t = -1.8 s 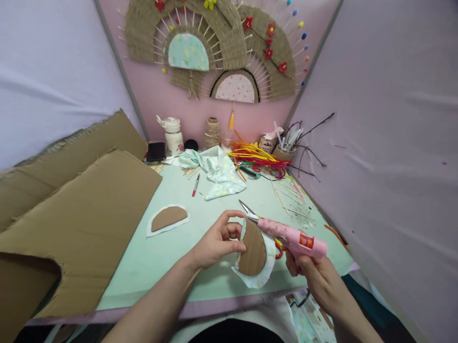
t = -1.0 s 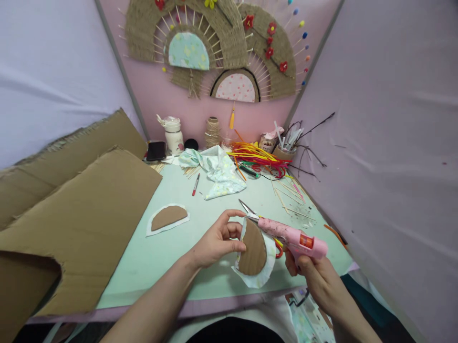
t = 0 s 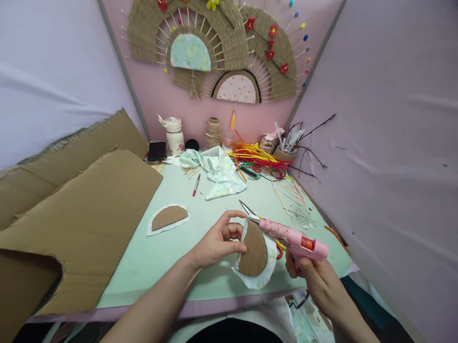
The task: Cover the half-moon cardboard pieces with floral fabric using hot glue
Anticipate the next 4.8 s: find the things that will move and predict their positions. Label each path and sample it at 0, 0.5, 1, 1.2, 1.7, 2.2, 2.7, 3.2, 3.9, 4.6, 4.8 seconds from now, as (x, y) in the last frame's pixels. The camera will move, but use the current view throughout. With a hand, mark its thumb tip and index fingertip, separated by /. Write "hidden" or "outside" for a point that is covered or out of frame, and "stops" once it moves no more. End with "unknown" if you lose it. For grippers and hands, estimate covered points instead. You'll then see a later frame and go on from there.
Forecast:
fabric-backed half-moon cardboard piece: (254, 252) (254, 252) (254, 253) (254, 253) (253, 249) (251, 254) (252, 258) (252, 255) (246, 236) (259, 245) (255, 245)
pink hot glue gun: (296, 242) (296, 244) (296, 243) (296, 242) (307, 239) (314, 235) (311, 234) (307, 233) (299, 217) (308, 220) (308, 220)
left hand: (248, 249)/(245, 218) (248, 250)/(245, 218) (248, 250)/(245, 219) (248, 250)/(245, 219) (247, 246)/(243, 216) (247, 253)/(246, 226) (249, 257)/(251, 235) (248, 255)/(247, 216) (240, 236)/(234, 225) (256, 254)/(252, 245) (253, 253)/(250, 240)
right hand: (297, 251)/(295, 272) (297, 253)/(295, 271) (295, 253)/(294, 271) (295, 253)/(294, 272) (307, 247)/(297, 267) (317, 244)/(299, 263) (316, 243)/(294, 253) (311, 241)/(290, 244) (299, 224)/(302, 219) (259, 245)/(247, 239) (260, 239)/(247, 230)

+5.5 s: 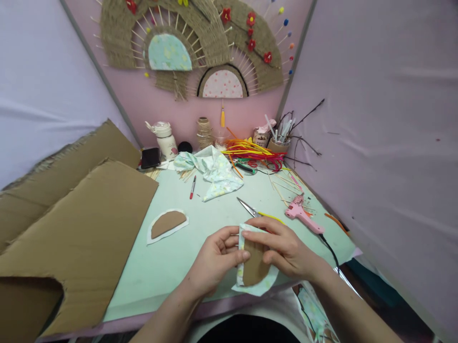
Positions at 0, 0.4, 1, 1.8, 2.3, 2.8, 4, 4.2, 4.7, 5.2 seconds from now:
fabric-backed half-moon cardboard piece: (255, 263) (238, 238) (221, 232) (228, 249) (235, 258) (227, 257) (228, 266) (228, 267) (228, 270) (226, 272)
scissors with red and yellow handles: (255, 214) (255, 214) (255, 214) (257, 216) (263, 227) (266, 228) (265, 256) (267, 256) (270, 258) (272, 260)
left hand: (251, 252)/(249, 233) (234, 229)/(227, 217) (222, 223)/(218, 207) (228, 231)/(231, 224) (239, 244)/(241, 229) (230, 242)/(236, 234) (230, 246)/(238, 241) (229, 247)/(237, 243) (229, 248)/(237, 243) (229, 251)/(238, 247)
right hand: (265, 261)/(242, 235) (271, 226)/(261, 204) (282, 209)/(276, 205) (266, 224)/(273, 228) (247, 238)/(258, 230) (260, 242)/(266, 230) (274, 278)/(278, 272) (275, 278)/(282, 272) (280, 279)/(287, 274) (287, 280)/(290, 276)

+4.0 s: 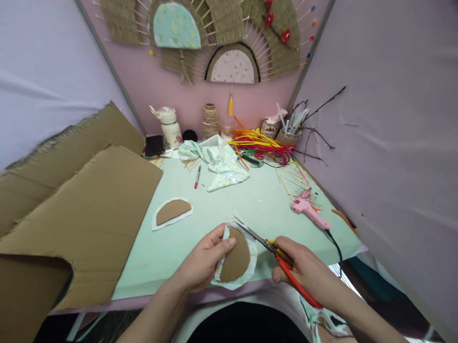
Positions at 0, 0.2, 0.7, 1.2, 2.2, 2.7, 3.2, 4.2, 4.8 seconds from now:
fabric-backed half-moon cardboard piece: (236, 256) (236, 257) (236, 259) (233, 261) (231, 262) (224, 231) (229, 225) stops
pink hot glue gun: (307, 209) (307, 209) (307, 209) (307, 209) (307, 209) (307, 209) (303, 203) (306, 199) (287, 202)
scissors with red and yellow handles: (272, 248) (274, 248) (277, 250) (278, 252) (276, 238) (255, 203) stops
long translucent glue stick: hidden hidden hidden hidden hidden hidden hidden (256, 120) (246, 247)
left hand: (237, 237)/(245, 232) (237, 238)/(244, 233) (236, 239)/(244, 234) (236, 241)/(245, 238) (238, 244)/(242, 237) (220, 214)/(218, 202) (249, 161)/(254, 157) (247, 115)/(251, 116) (229, 271)/(241, 264)
right hand: (279, 270)/(284, 264) (280, 269)/(288, 264) (286, 270)/(293, 266) (293, 271)/(297, 269) (278, 255)/(288, 251) (270, 212)/(269, 207) (301, 209)/(307, 204) (310, 207)/(306, 206) (289, 208)/(284, 216)

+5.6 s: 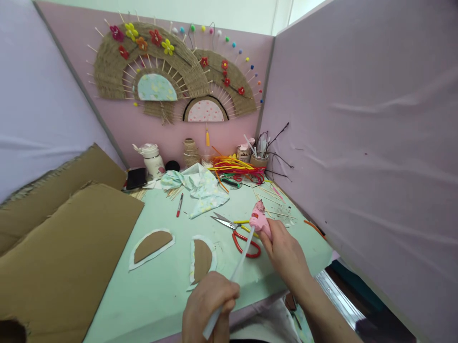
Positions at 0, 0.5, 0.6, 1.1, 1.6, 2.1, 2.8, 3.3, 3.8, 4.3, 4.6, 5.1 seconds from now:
pink hot glue gun: (259, 220) (249, 229) (247, 231) (247, 234) (247, 236) (240, 244) (243, 242) (241, 246) (242, 244) (258, 223) (249, 230) (245, 238)
long translucent glue stick: (233, 276) (215, 288) (203, 289) (205, 288) (221, 294) (217, 308) (207, 305) (208, 308) (236, 299) (323, 227) (308, 234) (303, 249)
left hand: (233, 306)/(241, 293) (215, 299)/(220, 285) (215, 282)/(221, 273) (223, 269)/(230, 268) (234, 280)/(224, 256) (231, 277)/(230, 255) (226, 278)/(226, 271) (225, 280)/(236, 257) (246, 269)/(246, 235) (194, 255)/(183, 243) (203, 254)/(194, 239) (204, 241)/(206, 237)
right hand: (260, 229)/(262, 227) (253, 240)/(252, 227) (251, 243)/(250, 228) (250, 247)/(248, 234) (250, 250)/(249, 235) (244, 260)/(242, 243) (245, 256)/(244, 239) (244, 261)/(240, 244) (241, 253)/(236, 241) (255, 229)/(253, 239) (244, 235)/(242, 245) (239, 245)/(237, 257)

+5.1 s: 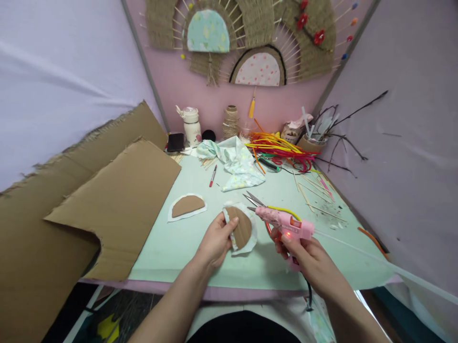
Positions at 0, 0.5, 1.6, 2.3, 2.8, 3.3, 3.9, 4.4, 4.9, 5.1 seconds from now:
pink hot glue gun: (288, 226) (273, 231) (275, 236) (275, 236) (281, 236) (284, 236) (289, 237) stops
long translucent glue stick: (383, 264) (366, 272) (367, 279) (368, 281) (375, 284) (382, 287) (388, 291) stops
left hand: (240, 216)/(240, 212) (241, 223)/(242, 218) (243, 228)/(245, 226) (244, 228)/(246, 228) (244, 230)/(243, 235) (244, 231)/(242, 235) (242, 229)/(243, 231) (240, 227)/(242, 221) (237, 224)/(238, 215) (235, 223)/(237, 216)
right hand: (282, 231)/(272, 241) (265, 239)/(258, 243) (268, 245)/(265, 256) (267, 245)/(271, 264) (273, 244)/(272, 263) (276, 243)/(271, 255) (279, 244)/(269, 234) (280, 245)/(269, 230) (281, 245)/(270, 236) (281, 246)/(271, 242)

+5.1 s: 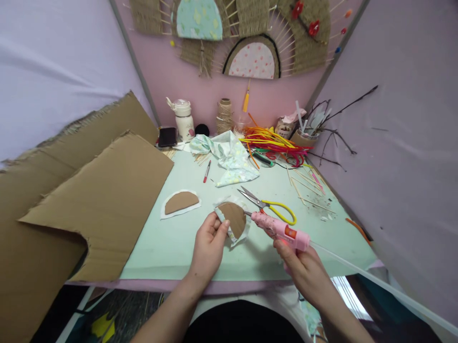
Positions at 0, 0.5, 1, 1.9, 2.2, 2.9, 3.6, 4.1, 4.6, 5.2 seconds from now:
fabric-backed half-moon cardboard piece: (233, 220) (229, 216) (228, 215) (227, 214) (225, 213) (223, 211) stops
pink hot glue gun: (283, 232) (283, 233) (282, 234) (279, 237) (278, 238) (273, 242) (271, 247) stops
long translucent glue stick: (374, 279) (373, 280) (372, 281) (368, 281) (366, 281) (361, 288) (358, 290) (356, 290) stops
left hand: (230, 218)/(231, 211) (226, 216)/(227, 209) (226, 215)/(225, 206) (224, 214)/(224, 205) (223, 214)/(222, 203) (221, 213)/(222, 209) (219, 211)/(220, 204) (218, 210)/(219, 203) stops
right hand: (275, 239)/(265, 236) (275, 241)/(264, 246) (273, 242)/(266, 247) (271, 245)/(262, 246) (271, 246)/(264, 254) (266, 253)/(257, 249) (261, 261)/(252, 237) (261, 261)/(251, 236) (258, 263)/(249, 234) (260, 261)/(252, 237)

